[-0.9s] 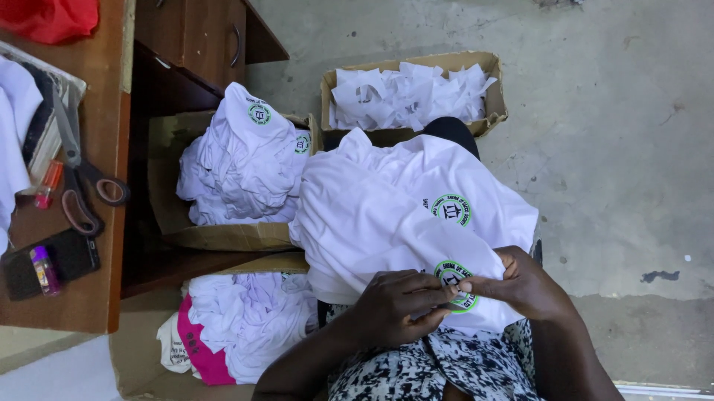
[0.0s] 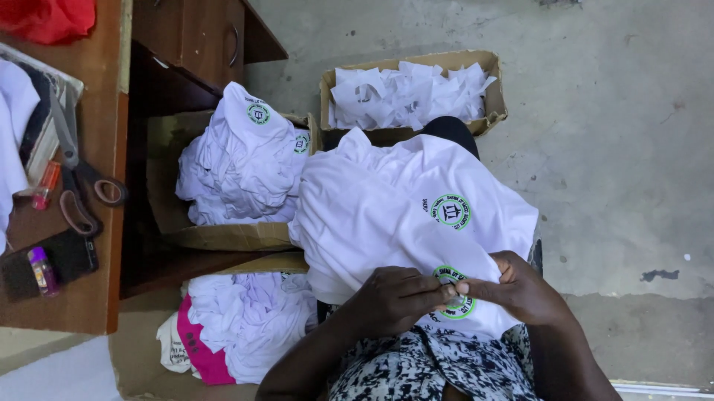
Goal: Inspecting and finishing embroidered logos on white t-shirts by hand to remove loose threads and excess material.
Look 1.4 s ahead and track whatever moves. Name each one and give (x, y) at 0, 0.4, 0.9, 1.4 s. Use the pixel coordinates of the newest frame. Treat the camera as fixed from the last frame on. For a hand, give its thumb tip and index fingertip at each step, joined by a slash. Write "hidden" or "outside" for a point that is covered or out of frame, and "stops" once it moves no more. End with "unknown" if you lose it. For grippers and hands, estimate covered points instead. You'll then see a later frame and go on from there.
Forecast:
white t-shirt with green embroidered logo: (402, 252) (403, 252) (408, 233) (402, 228)
left hand: (437, 302)/(454, 294) (431, 301)/(457, 296) (440, 297)/(440, 276) (434, 282)/(429, 260)
right hand: (459, 286)/(488, 297) (459, 285)/(493, 296) (471, 258)/(471, 261) (467, 246)/(466, 247)

